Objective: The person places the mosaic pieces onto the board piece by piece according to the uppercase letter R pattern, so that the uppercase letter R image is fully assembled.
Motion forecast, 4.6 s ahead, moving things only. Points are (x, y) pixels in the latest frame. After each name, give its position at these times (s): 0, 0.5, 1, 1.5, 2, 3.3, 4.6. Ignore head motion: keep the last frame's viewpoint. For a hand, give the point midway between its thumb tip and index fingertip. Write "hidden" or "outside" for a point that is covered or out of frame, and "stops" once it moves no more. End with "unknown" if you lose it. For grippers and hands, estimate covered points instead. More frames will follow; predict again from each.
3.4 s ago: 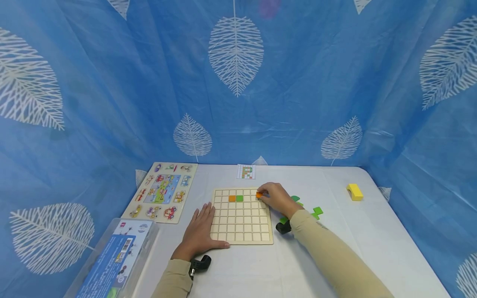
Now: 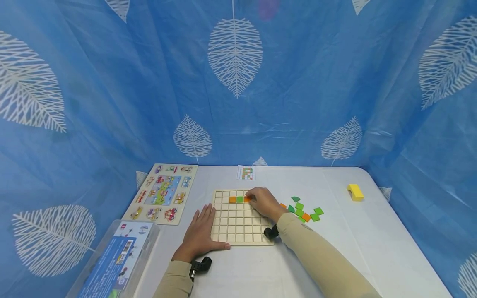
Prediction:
right hand: (249, 199) (250, 199) (254, 200) (262, 199) (268, 198) (291, 195) (295, 196)

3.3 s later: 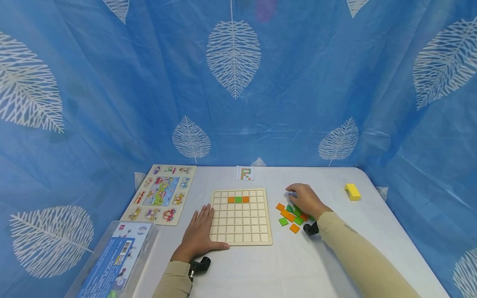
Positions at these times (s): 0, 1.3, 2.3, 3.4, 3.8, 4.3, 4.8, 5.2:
dark green quarter-circle tile: (294, 199) (294, 199) (293, 199) (292, 200) (288, 201) (282, 200) (276, 200) (274, 200)
right hand: (289, 195) (293, 196) (293, 200) (291, 199) (288, 199) (282, 198) (277, 198) (274, 197)

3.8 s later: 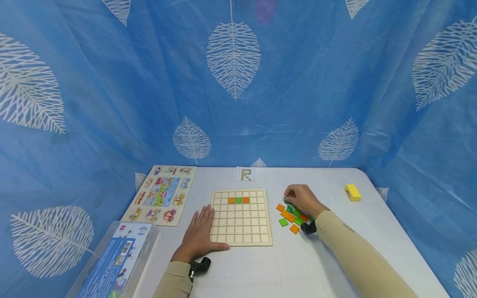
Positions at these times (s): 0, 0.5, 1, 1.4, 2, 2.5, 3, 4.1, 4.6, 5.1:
dark green quarter-circle tile: (288, 201) (282, 201) (277, 201) (274, 200) (269, 200) (264, 200) (259, 201) (254, 200) stops
right hand: (288, 199) (282, 199) (277, 198) (274, 198) (269, 197) (264, 197) (259, 198) (253, 197) stops

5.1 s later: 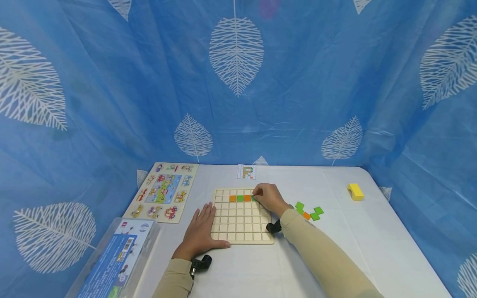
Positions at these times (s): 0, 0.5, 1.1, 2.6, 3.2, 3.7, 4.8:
right hand: (255, 198) (256, 197) (259, 197) (280, 195) (290, 194) (296, 196) (301, 202)

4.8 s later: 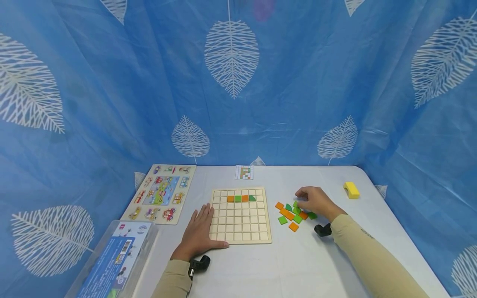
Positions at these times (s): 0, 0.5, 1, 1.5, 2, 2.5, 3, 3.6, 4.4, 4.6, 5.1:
light green square tile: (297, 205) (297, 205) (297, 204) (297, 205) (297, 205) (297, 204) (297, 204) (294, 203) (287, 201) (284, 201) (277, 202)
right hand: (298, 201) (298, 202) (298, 204) (299, 206) (299, 207) (298, 206) (298, 205) (294, 202) (286, 201) (284, 202) (277, 202)

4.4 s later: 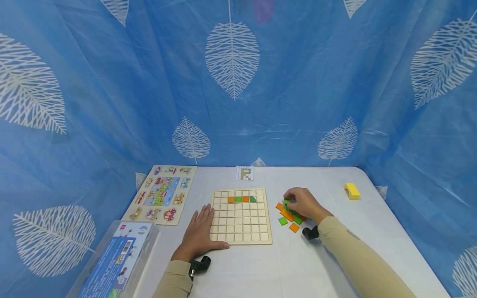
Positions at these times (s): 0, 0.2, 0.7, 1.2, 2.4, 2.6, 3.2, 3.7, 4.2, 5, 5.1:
light green square tile: (287, 202) (284, 202) (277, 203) (272, 204) (258, 207) (256, 207) stops
right hand: (287, 202) (284, 202) (278, 203) (273, 204) (258, 208) (256, 208) (255, 208) (254, 208) (255, 207) (260, 203) (262, 202)

